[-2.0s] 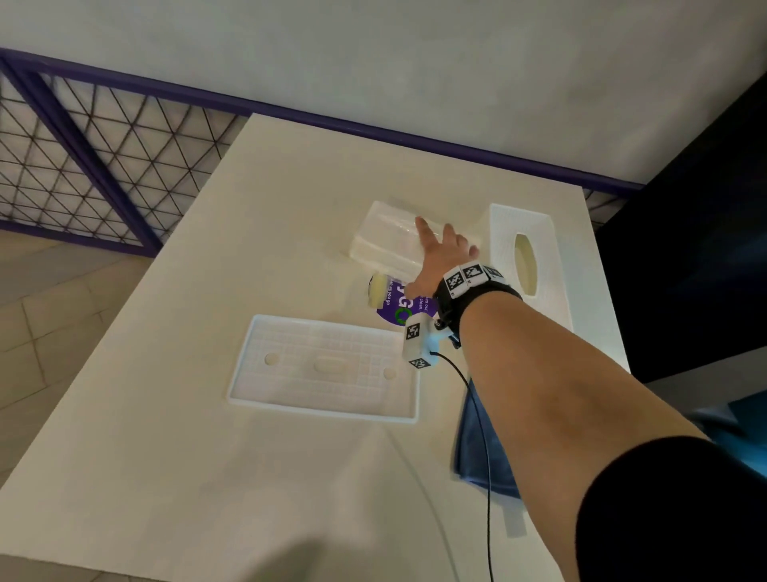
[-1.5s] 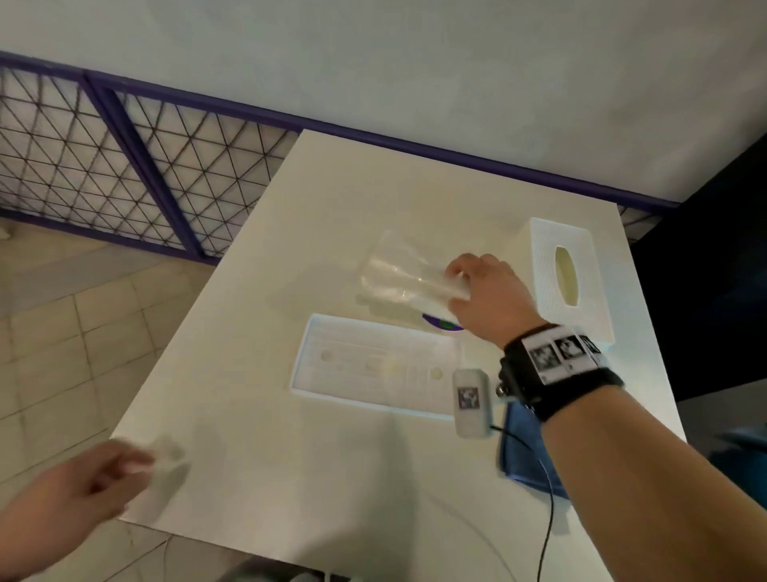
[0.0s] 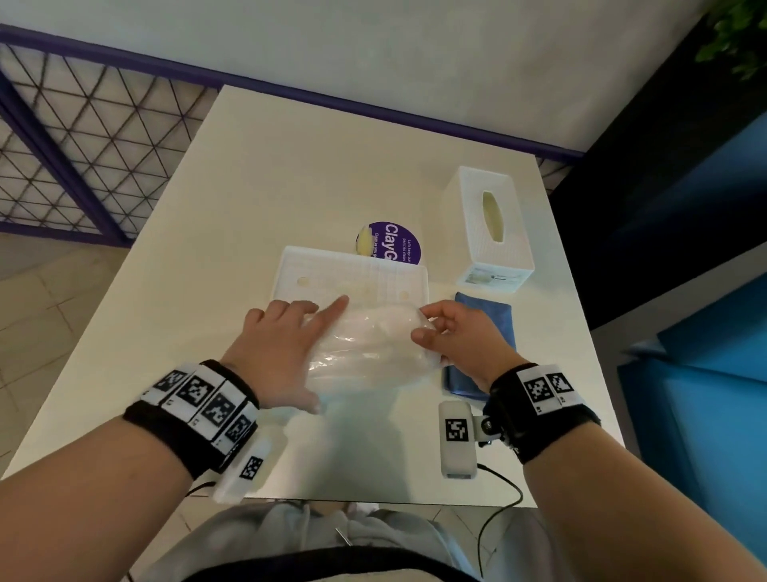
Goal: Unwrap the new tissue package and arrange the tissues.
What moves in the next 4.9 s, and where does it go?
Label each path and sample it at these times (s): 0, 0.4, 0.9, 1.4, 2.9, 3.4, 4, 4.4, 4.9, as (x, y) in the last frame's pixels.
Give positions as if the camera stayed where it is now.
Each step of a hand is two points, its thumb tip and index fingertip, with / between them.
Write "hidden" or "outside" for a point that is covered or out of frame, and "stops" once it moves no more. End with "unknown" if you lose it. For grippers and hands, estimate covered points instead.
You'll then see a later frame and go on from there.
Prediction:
clear plastic tissue wrapper: (366, 348) (358, 395) (344, 381) (313, 369) (316, 369) (314, 374) (314, 371) (279, 377) (291, 380)
stack of white tissues: hidden hidden hidden hidden hidden (337, 356) (365, 350) (370, 319) (268, 262)
left hand: (329, 408)/(340, 292) (300, 407)/(325, 352) (284, 347)/(321, 313) (323, 358)/(294, 269) (324, 416)/(324, 314) (316, 411)/(314, 296) (304, 420)/(297, 307) (279, 336)/(246, 249) (256, 333)/(253, 277)
right hand: (410, 334)/(415, 318) (414, 351)/(419, 363) (350, 353)/(362, 312) (337, 382)/(355, 349) (355, 338)/(359, 327) (341, 350)/(351, 347) (372, 324)/(390, 306) (409, 264)/(409, 240) (328, 223)/(336, 201)

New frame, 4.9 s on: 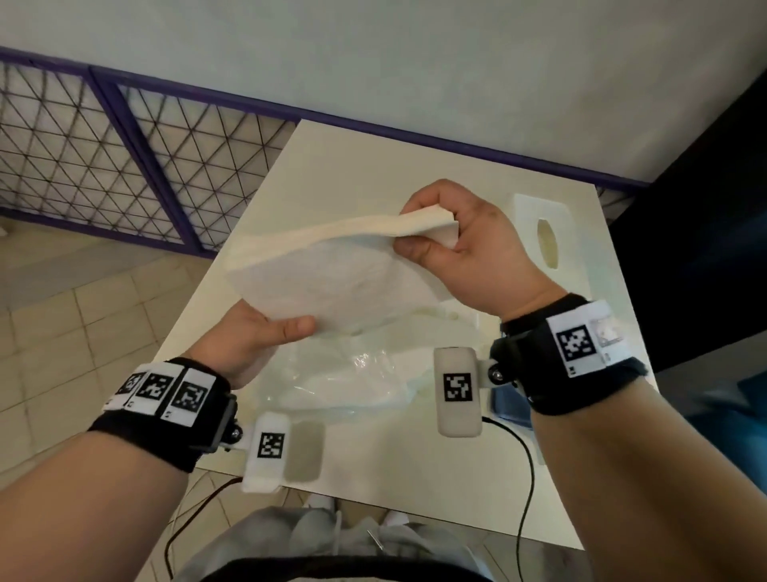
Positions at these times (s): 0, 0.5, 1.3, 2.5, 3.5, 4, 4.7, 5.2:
stack of white tissues: (342, 270) (345, 329) (338, 331) (324, 313) (406, 269) (404, 287) stops
stack of white tissues: hidden hidden hidden hidden hidden hidden (370, 364) (366, 380)
left hand: (327, 331)/(323, 284) (320, 335)/(311, 316) (290, 334)/(279, 334) (284, 329)/(271, 303) (358, 252)/(336, 219) (346, 286)/(341, 271) (343, 382)/(339, 332) (340, 389)/(329, 335)
right hand: (397, 239)/(405, 220) (459, 298)/(477, 311) (450, 214)/(410, 210) (383, 330)/(384, 287) (436, 276)/(462, 260) (446, 300)/(462, 285) (381, 364)/(377, 333) (386, 357)/(377, 351)

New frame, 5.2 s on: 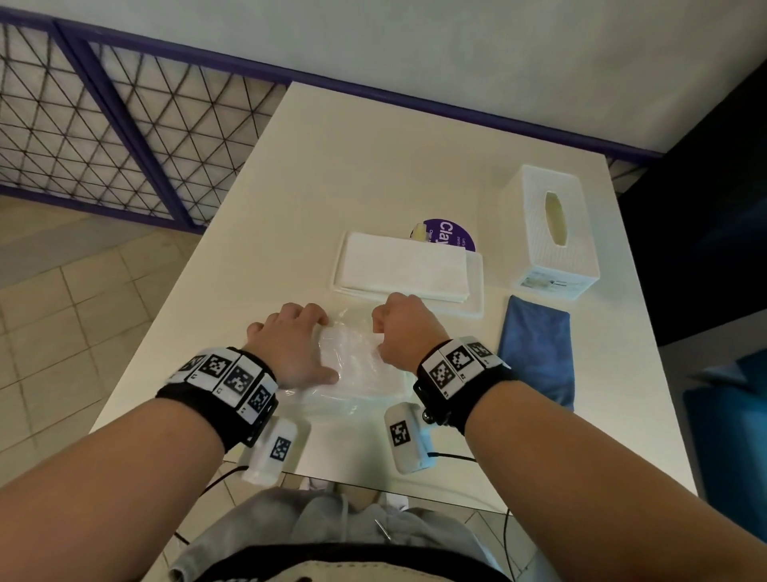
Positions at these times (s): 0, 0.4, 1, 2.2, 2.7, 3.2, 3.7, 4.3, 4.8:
stack of white tissues: (366, 364) (365, 355) (437, 301) (329, 336) (353, 320) (418, 233) (423, 236) (413, 260) (413, 260)
stack of white tissues: hidden hidden hidden (356, 374) (356, 374) (356, 374) (356, 374) (361, 367) (367, 349)
left hand: (339, 373)/(327, 317) (344, 406)/(334, 314) (343, 313)/(320, 269) (279, 344)/(277, 322) (292, 325)/(282, 291) (363, 227)/(334, 202) (350, 240)/(337, 219) (331, 411)/(335, 321) (330, 418)/(328, 321)
right hand: (387, 340)/(377, 333) (372, 346)/(385, 319) (475, 253)/(465, 235) (393, 334)/(391, 309) (400, 318)/(408, 300) (455, 247)/(469, 228) (469, 247)/(473, 230) (361, 369)/(374, 330) (378, 346)/(394, 334)

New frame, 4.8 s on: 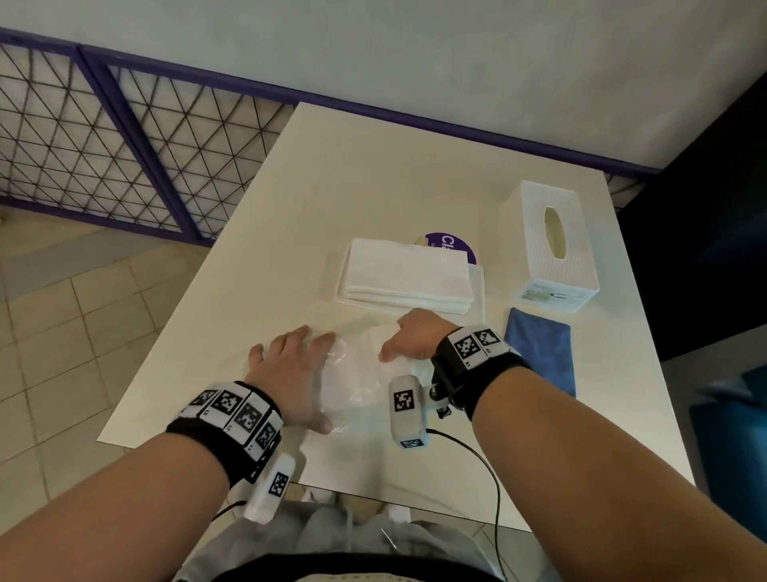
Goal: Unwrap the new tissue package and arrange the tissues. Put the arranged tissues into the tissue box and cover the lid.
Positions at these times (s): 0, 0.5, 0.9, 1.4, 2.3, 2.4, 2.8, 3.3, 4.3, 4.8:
clear plastic tissue wrapper: (345, 378) (365, 374) (346, 417) (346, 417) (346, 417) (346, 417) (346, 417) (346, 417) (291, 258) (298, 259)
white slotted tissue box cover: (552, 245) (552, 245) (552, 245) (552, 245) (552, 245) (552, 245) (552, 245) (552, 245) (552, 245) (550, 217)
stack of white tissues: (369, 360) (424, 260) (342, 278) (338, 350) (356, 317) (372, 289) (413, 247) (409, 265) stops
left hand: (333, 427)/(331, 332) (333, 429)/(332, 337) (295, 361)/(307, 288) (289, 374)/(291, 345) (309, 321)/(294, 296) (324, 288)/(303, 255) (368, 231)/(345, 199) (367, 251)/(350, 228) (236, 271)/(242, 271) (258, 292)/(247, 249)
right hand: (380, 356)/(396, 344) (477, 211)/(457, 189) (414, 274)/(424, 249) (390, 365)/(388, 340) (404, 326)/(412, 306) (418, 295)/(428, 271) (458, 240)/(488, 224) (463, 257)/(486, 244) (506, 234)/(520, 231) (522, 266)/(547, 250)

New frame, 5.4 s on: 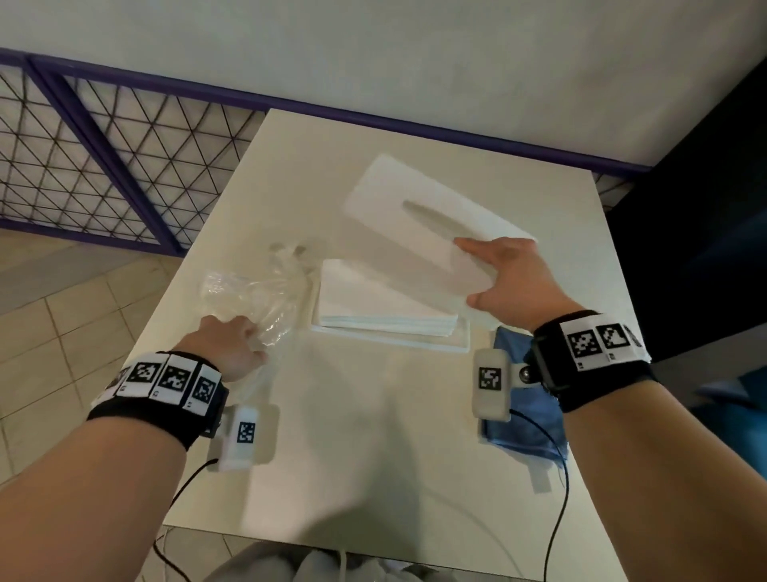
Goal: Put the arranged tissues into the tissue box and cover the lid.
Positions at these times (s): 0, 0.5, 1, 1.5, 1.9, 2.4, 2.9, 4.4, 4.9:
clear plastic tissue wrapper: (252, 306) (226, 322) stops
white slotted tissue box cover: (431, 234) (395, 287) (402, 293) (400, 295) (390, 357) (383, 379) (374, 370) (358, 382) (391, 341)
left hand: (267, 353)/(248, 328) (272, 311)/(300, 270) (331, 286)/(330, 261) (326, 294)/(326, 265) (306, 365)/(305, 348) (292, 385)/(304, 325) (293, 382)/(306, 328) (298, 383)/(307, 329) (311, 350)/(315, 332)
right hand: (472, 295)/(461, 232) (450, 322)/(410, 280) (469, 282)/(478, 258) (480, 312)/(470, 284) (478, 365)/(474, 332) (429, 371)/(418, 353) (377, 359)/(389, 343) (406, 316)/(401, 313) (426, 364)/(464, 325)

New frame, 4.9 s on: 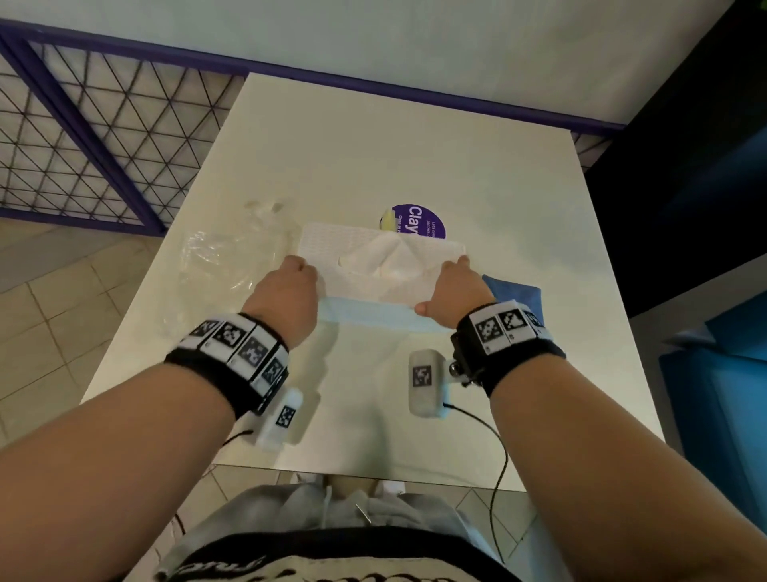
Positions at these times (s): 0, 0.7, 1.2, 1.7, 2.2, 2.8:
clear plastic tissue wrapper: (228, 262) (228, 262) (241, 277) (295, 265) (381, 263) (397, 298)
white slotted tissue box cover: (381, 274) (372, 222) (393, 227) stops
left hand: (305, 295)/(308, 280) (282, 254)/(282, 207) (205, 301)/(166, 307) (235, 252)/(238, 246) (320, 283)/(343, 261) (336, 267)/(354, 259)
right hand: (415, 306)/(450, 270) (366, 234)/(371, 211) (248, 289)/(269, 283) (318, 232)/(313, 228) (421, 267)/(410, 243) (446, 286)/(440, 277)

